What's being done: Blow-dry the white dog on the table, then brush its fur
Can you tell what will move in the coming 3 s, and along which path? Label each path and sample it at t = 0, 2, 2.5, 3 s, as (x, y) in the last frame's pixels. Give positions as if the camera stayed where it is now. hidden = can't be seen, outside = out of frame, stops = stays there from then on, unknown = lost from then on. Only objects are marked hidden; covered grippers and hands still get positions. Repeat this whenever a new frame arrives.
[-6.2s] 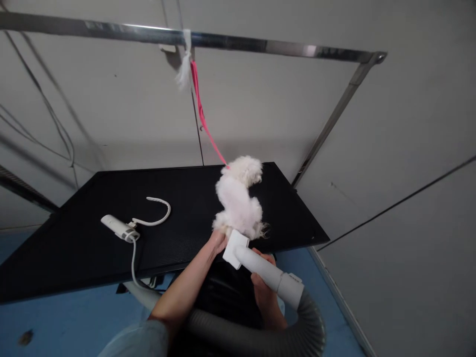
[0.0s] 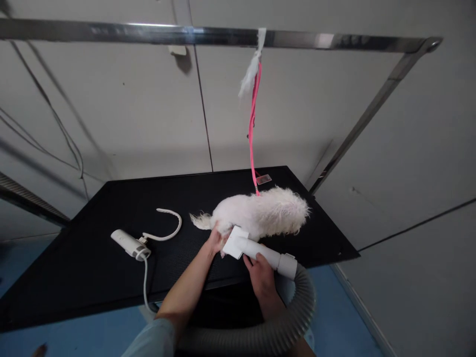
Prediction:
white dryer nozzle with grey hose: (260, 253) hidden (215, 210) (212, 214)
small white dog: hidden (270, 215) (270, 214) (266, 206)

